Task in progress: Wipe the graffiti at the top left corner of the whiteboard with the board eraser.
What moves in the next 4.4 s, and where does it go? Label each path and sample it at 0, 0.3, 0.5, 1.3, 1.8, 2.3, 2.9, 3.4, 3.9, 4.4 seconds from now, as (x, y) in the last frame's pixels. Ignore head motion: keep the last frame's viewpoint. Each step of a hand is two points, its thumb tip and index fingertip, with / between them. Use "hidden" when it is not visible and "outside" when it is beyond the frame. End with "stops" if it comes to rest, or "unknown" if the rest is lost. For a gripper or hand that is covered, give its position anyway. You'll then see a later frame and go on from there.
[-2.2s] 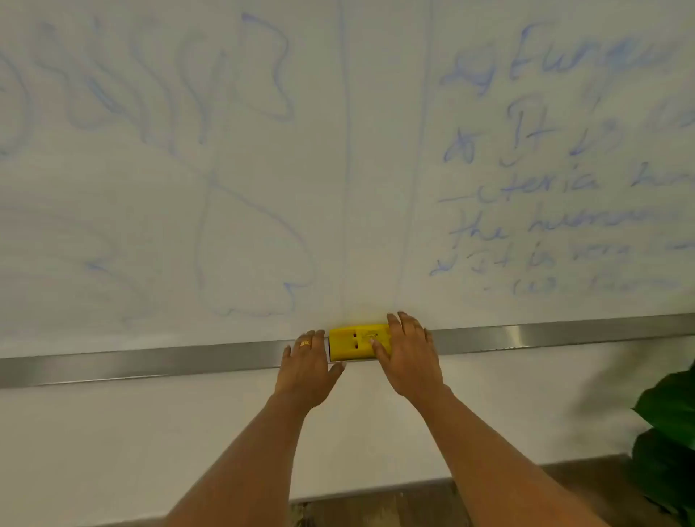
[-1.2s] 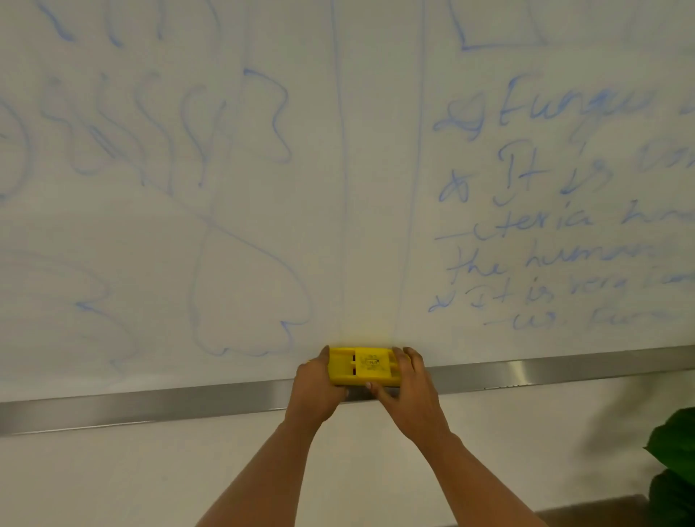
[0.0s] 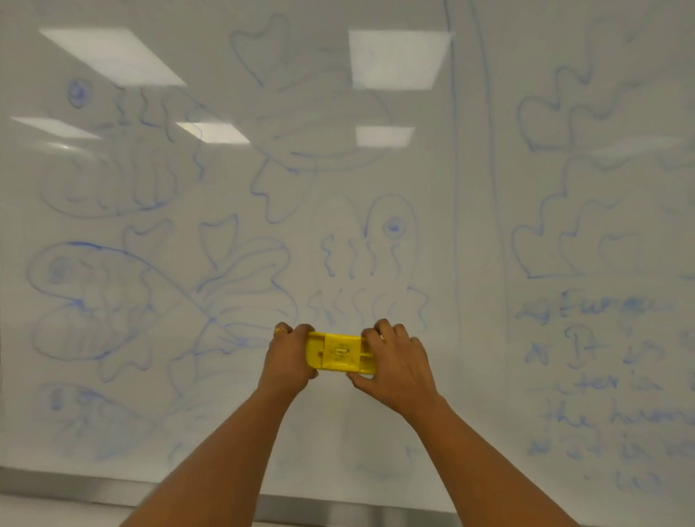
yellow board eraser: (341, 353) (292, 298) (264, 254) (157, 153) (78, 109) (51, 59) (32, 26) (17, 13) outside outside
left hand: (317, 370)/(313, 327) (274, 312)/(277, 272) (246, 265)/(255, 229) (139, 151)/(147, 115) (68, 110)/(64, 69) (53, 88)/(39, 48) (34, 56)/(24, 32) (24, 34)/(12, 11) stops
right hand: (349, 376)/(368, 349) (304, 315)/(310, 286) (274, 271)/(275, 236) (167, 170)/(166, 144) (91, 130)/(88, 106) (71, 77)/(76, 60) (45, 36)/(32, 6) (26, 19)/outside outside outside

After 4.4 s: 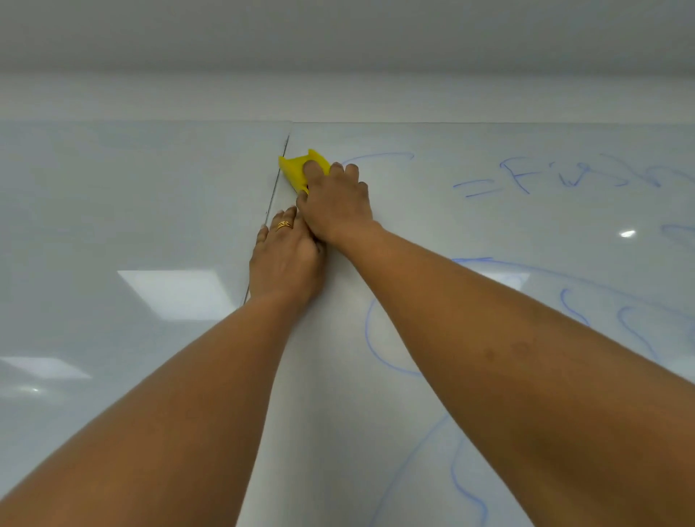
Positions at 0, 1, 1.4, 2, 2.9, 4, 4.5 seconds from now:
yellow board eraser: (307, 174) (375, 148) (299, 162) (461, 154) (458, 178) (472, 192) (587, 180)
left hand: (313, 232)/(304, 207) (312, 228)/(299, 203) (312, 228)/(300, 204) (311, 229)/(300, 205) (369, 226)/(347, 201) (460, 229)/(426, 212) (462, 232)/(428, 214)
right hand: (310, 185)/(313, 166) (377, 159)/(381, 145) (311, 170)/(307, 148) (464, 166)/(469, 151) (460, 195)/(458, 164) (480, 211)/(473, 177) (595, 197)/(596, 169)

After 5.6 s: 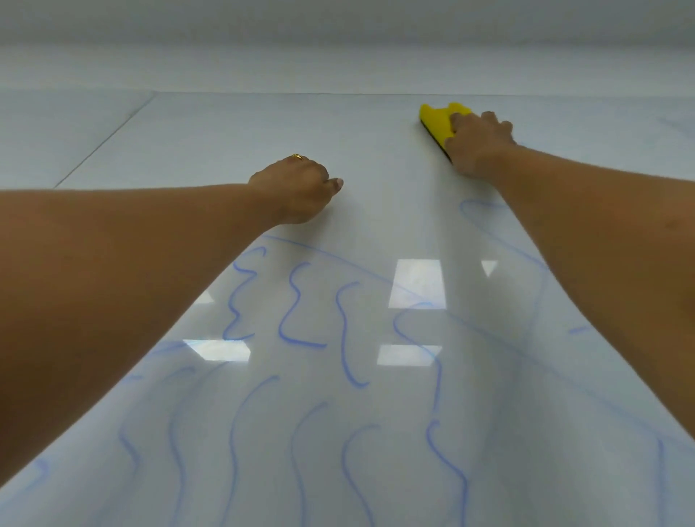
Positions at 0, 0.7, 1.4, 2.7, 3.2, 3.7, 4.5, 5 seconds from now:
yellow board eraser: (447, 129) (345, 147) (523, 132) (410, 118) (533, 125) (428, 149) (127, 200) (211, 186)
left hand: (337, 173)/(320, 185) (352, 189)/(325, 197) (406, 175)/(384, 186) (391, 175)/(385, 176) (389, 171)/(381, 176) (305, 175)/(301, 180) (41, 269)/(58, 236) (16, 292)/(51, 254)
right hand: (453, 147)/(457, 123) (350, 163)/(348, 128) (532, 146)/(534, 125) (418, 126)/(415, 106) (536, 136)/(542, 123) (429, 151)/(428, 130) (141, 213)/(135, 187) (213, 198)/(222, 175)

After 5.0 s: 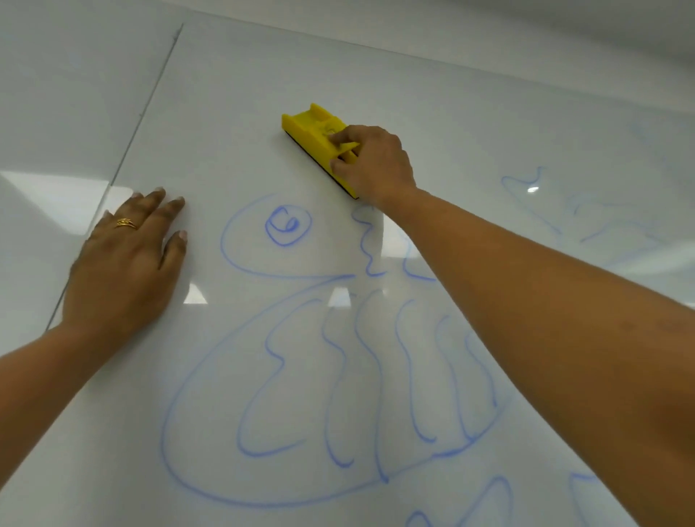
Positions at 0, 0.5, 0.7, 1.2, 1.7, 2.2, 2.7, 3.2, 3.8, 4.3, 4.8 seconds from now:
yellow board eraser: (325, 146) (244, 183) (214, 212) (311, 174) (253, 204) (239, 241) (357, 230) (266, 206) (416, 198) (377, 210) (353, 230)
left hand: (180, 232)/(175, 196) (177, 238)/(173, 203) (172, 244)/(167, 208) (163, 255)/(163, 217) (157, 271)/(158, 230) (153, 282)/(157, 241) (152, 283)/(155, 247) (205, 245)/(202, 227) (242, 224)/(241, 199) (242, 227)/(240, 201) (239, 230)/(238, 203)
right hand: (331, 158)/(330, 135) (247, 207)/(249, 179) (224, 242)/(225, 212) (314, 195)/(318, 144) (236, 234)/(253, 170) (217, 268)/(238, 198) (328, 239)/(367, 190) (249, 223)/(268, 165) (396, 204)/(424, 163) (350, 217)/(391, 174) (335, 247)/(355, 187)

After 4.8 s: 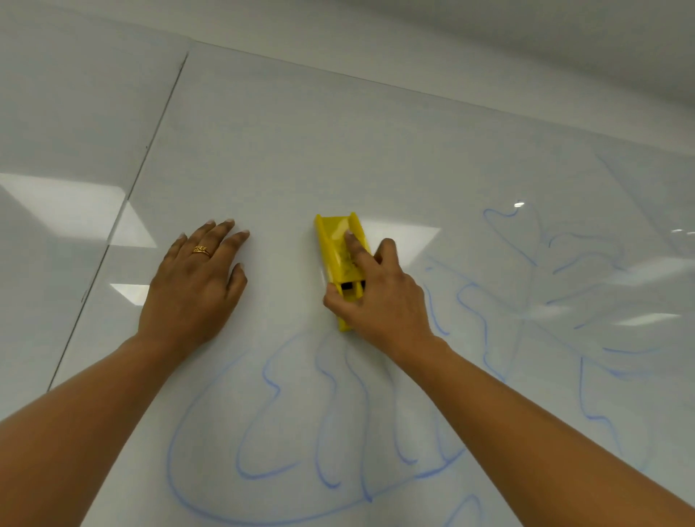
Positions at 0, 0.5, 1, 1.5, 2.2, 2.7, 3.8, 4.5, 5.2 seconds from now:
yellow board eraser: (344, 264) (470, 271) (373, 248) (400, 262) (491, 256) (455, 249) (533, 191) (484, 229) (566, 213)
left hand: (239, 263)/(237, 233) (239, 265)/(237, 239) (239, 264)/(231, 248) (306, 251)/(286, 234) (381, 256)/(353, 219) (390, 247)/(364, 221) (454, 230)/(434, 207) stops
right hand: (327, 280)/(347, 224) (449, 279)/(482, 241) (353, 257)/(378, 211) (389, 277)/(403, 223) (486, 273)/(497, 230) (456, 264)/(459, 226) (540, 201)/(542, 177) (482, 250)/(478, 228) (566, 222)/(573, 201)

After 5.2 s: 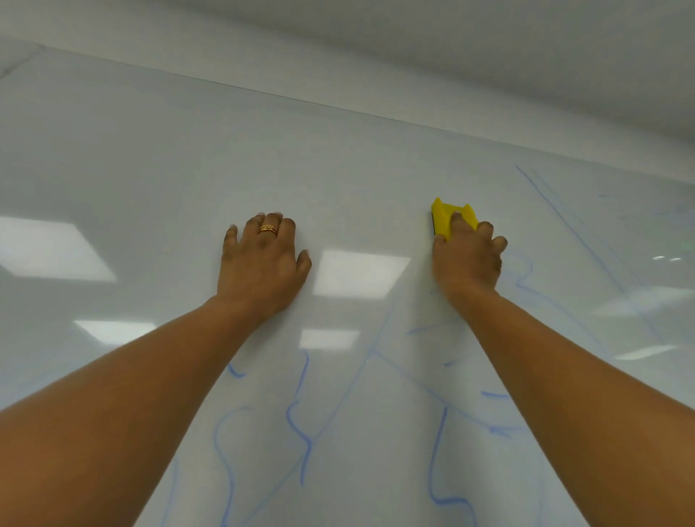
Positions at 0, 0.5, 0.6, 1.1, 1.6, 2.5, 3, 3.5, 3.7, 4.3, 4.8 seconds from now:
yellow board eraser: (453, 223) (342, 220) (353, 221) (513, 238) (522, 259) (465, 254) (498, 267) (405, 300) (416, 293) (415, 302) (500, 324)
left hand: (301, 246)/(286, 218) (309, 248)/(287, 226) (315, 245)/(294, 222) (367, 249)/(350, 217) (370, 248)/(351, 217) (370, 247)/(353, 217) (371, 253)/(355, 220) (361, 259)/(358, 227) (359, 261)/(357, 228) (359, 262)/(357, 230) (366, 268)/(357, 234)
right hand: (451, 233)/(462, 209) (338, 233)/(342, 192) (352, 235)/(355, 195) (504, 247)/(520, 222) (513, 256)/(526, 235) (464, 263)/(466, 238) (489, 248)/(499, 245) (398, 316)/(402, 298) (408, 307)/(413, 285) (404, 315)/(413, 277) (478, 314)/(498, 299)

